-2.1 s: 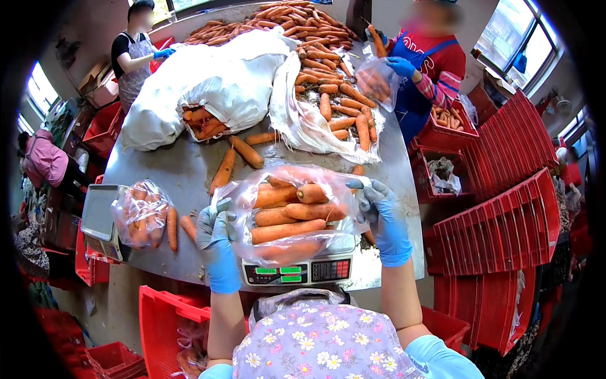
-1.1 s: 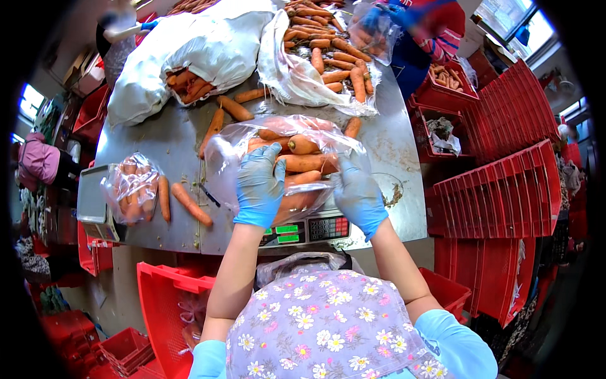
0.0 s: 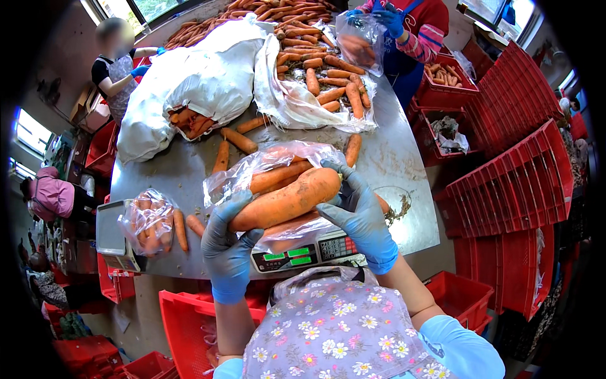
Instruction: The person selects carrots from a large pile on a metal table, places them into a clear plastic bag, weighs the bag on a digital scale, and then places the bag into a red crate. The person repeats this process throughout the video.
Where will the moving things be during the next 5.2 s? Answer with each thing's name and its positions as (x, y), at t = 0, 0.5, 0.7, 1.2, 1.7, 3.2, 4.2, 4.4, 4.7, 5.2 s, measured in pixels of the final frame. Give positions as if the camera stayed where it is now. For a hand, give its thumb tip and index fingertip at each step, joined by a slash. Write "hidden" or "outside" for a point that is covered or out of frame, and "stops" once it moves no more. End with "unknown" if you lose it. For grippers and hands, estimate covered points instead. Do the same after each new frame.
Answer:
thick blemished carrot: (286, 200) (287, 200) (280, 198) (226, 188) (208, 203) (387, 179) hidden hidden hidden hidden
left hand: (265, 234)/(241, 200) (271, 231)/(249, 200) (264, 218)/(248, 198) (225, 204)/(210, 205) (206, 214)/(196, 216) (304, 235)/(283, 219) (222, 214)/(209, 201) (225, 213)/(216, 198) (283, 231)/(277, 230) (317, 186)/(305, 173)
right hand: (318, 208)/(329, 166) (314, 199)/(321, 178) (307, 190)/(311, 180) (253, 214)/(247, 182) (237, 218)/(230, 187) (400, 175)/(376, 161) (389, 149)/(385, 139) (338, 195)/(360, 136) (343, 168)/(347, 154) (351, 159)/(340, 158)

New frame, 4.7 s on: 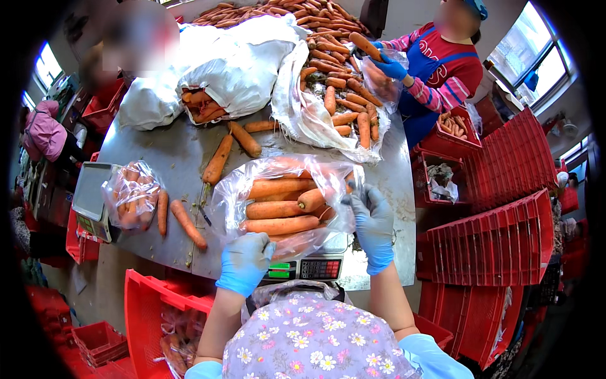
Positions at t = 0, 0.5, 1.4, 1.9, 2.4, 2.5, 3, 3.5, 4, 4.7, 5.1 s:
smooth orange carrot: (313, 199) (317, 197) (300, 209) (282, 207) (291, 202) (291, 202) (291, 202) (291, 202) (291, 202) hidden hidden
stout orange carrot: hidden hidden hidden (279, 186) (289, 179) (294, 178) (273, 180) (270, 180) hidden hidden hidden
left hand: (272, 243)/(266, 241) (315, 206)/(305, 190) (275, 222)/(274, 206) (271, 221)/(259, 196) (279, 177)/(266, 176) (284, 178)/(272, 172) (270, 191)/(262, 166) (269, 191)/(253, 166) (262, 229)/(249, 208) (269, 230)/(253, 194) (268, 253)/(265, 228)
right hand: (349, 198)/(354, 185) (360, 192)/(349, 188) (345, 190)/(335, 182) (362, 180)/(348, 178) (362, 179)/(339, 165) (359, 177)/(339, 163) (366, 177)/(348, 164) (364, 184)/(341, 171) (388, 184)/(368, 166) (391, 203)/(369, 185) (362, 218)/(349, 207)

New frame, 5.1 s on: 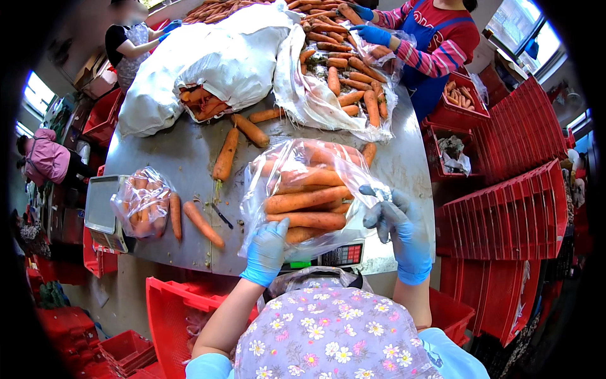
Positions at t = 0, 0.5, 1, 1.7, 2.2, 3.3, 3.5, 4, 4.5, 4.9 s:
long tapered carrot: hidden (301, 238) (303, 237) (304, 249) (283, 205) (303, 214) (305, 208) (312, 182) (305, 185) (199, 166)
left hand: (289, 244)/(283, 219) (273, 220)/(271, 208) (293, 246)/(285, 237) (294, 255)/(285, 239) (226, 210)/(228, 209) (279, 233)/(256, 194) (278, 226)/(256, 190) (305, 195)/(300, 170) (293, 200)/(284, 175) (183, 193)/(182, 191)
right hand: (384, 203)/(369, 192) (363, 202)/(370, 176) (369, 212)/(361, 193) (397, 188)/(383, 174) (389, 186)/(379, 171) (368, 189)/(362, 183) (372, 188)/(369, 177) (375, 175)/(370, 153) (376, 173)/(375, 150) (370, 170)/(384, 140)

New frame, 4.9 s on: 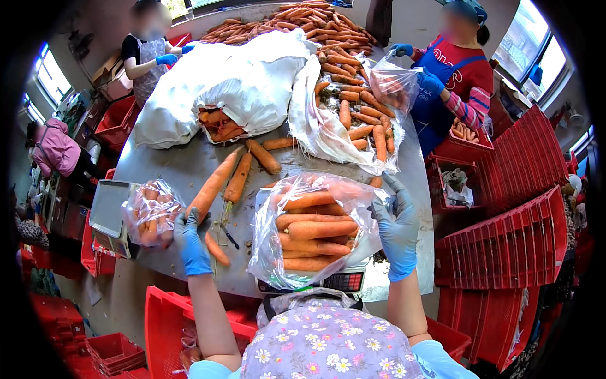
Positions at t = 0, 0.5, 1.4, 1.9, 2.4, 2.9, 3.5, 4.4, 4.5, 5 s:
long tapered carrot: (212, 188) (216, 222) stops
slender orange carrot: (309, 200) (309, 200) (320, 190) (322, 213) (334, 204) (334, 204) hidden hidden hidden hidden
large dirt-speckled carrot: hidden hidden hidden hidden (319, 192) (313, 184) (297, 209) (305, 211) (304, 210) (296, 223)
left hand: (194, 212)/(193, 210) (297, 213)/(301, 207) (302, 204)/(294, 178) (303, 225)/(298, 201) (314, 186)/(307, 175) (320, 194)/(304, 176) (283, 231)/(252, 206) (218, 228)/(217, 230) (225, 232)/(225, 236) (238, 240)/(237, 242)
right hand: (373, 203)/(387, 176) (370, 188)/(368, 161) (392, 184)/(388, 163) (392, 185)/(387, 165) (383, 190)/(378, 168) (394, 187)/(388, 169) (386, 197)/(380, 178) (287, 226)/(291, 203) (289, 224)/(292, 205) (290, 252)/(296, 226)

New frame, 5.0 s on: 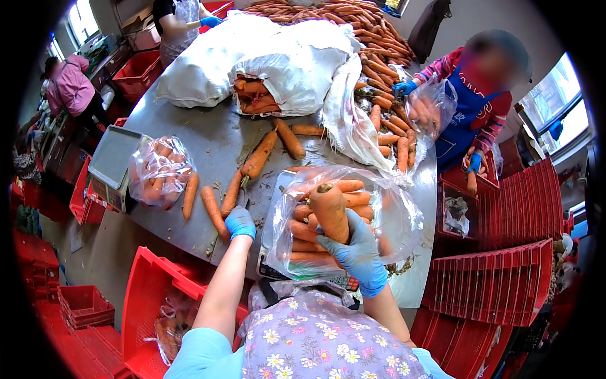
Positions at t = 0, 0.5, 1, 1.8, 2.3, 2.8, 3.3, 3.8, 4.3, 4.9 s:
large dirt-speckled carrot: (329, 212) (305, 231) (277, 248) (320, 221) (309, 221) (316, 219) (246, 209) (256, 210) stops
small dark knife: (246, 206) (254, 221) (267, 240) (255, 236) (234, 239) (245, 244) hidden hidden hidden hidden
left hand: (244, 216)/(243, 218) (252, 228)/(257, 219) (260, 247)/(265, 231) (262, 240)/(273, 242) (269, 249)/(257, 220) (267, 243)/(257, 229) (222, 223)/(228, 233) (236, 216)/(244, 228) (233, 208)/(232, 201) (253, 170)/(243, 169)
right hand: (318, 240)/(327, 215) (297, 252)/(306, 221) (283, 261)/(287, 233) (335, 225)/(325, 187) (371, 194)/(356, 182) (366, 201)/(339, 188) (348, 246)/(338, 224) (402, 275)/(389, 259) (355, 276)/(341, 263) (343, 238)/(330, 224)

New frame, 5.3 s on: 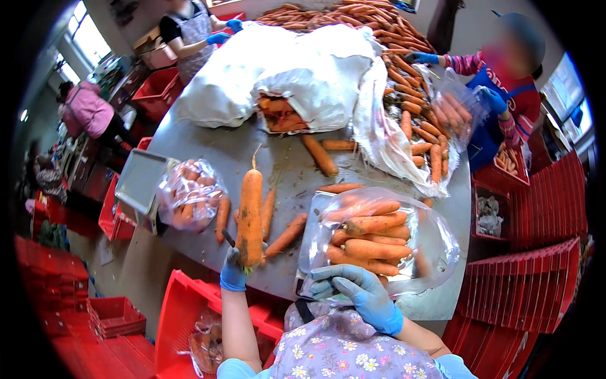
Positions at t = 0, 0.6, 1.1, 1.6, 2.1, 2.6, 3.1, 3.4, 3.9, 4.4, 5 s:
large carrot with green stem: (250, 218) (292, 310) (319, 301) (314, 300) (300, 318) (305, 313) (325, 316) (320, 315) (356, 263) (370, 274) (360, 282)
small dark knife: (229, 239) (224, 286) (238, 292) (262, 294) (288, 295) (239, 273) (264, 268) (264, 258) (274, 278) (284, 297) (277, 308)
left hand: (233, 251)/(251, 232) (246, 286)/(243, 282) (267, 288)/(270, 281) (267, 294)/(268, 282) (272, 301)/(275, 292) (258, 279)/(265, 274) (289, 281)/(298, 266) (285, 261)/(287, 262) (312, 296)/(325, 298) (319, 305)/(309, 278) (317, 309)/(307, 280)
right hand: (335, 281)/(317, 274) (289, 277)/(265, 292) (311, 268)/(288, 276) (309, 310)/(314, 271) (302, 324)/(307, 288) (302, 316)/(302, 273) (342, 275)/(310, 275) (341, 268)/(308, 271) (399, 234)/(351, 221) (354, 278)/(349, 250) (386, 267)/(391, 229)

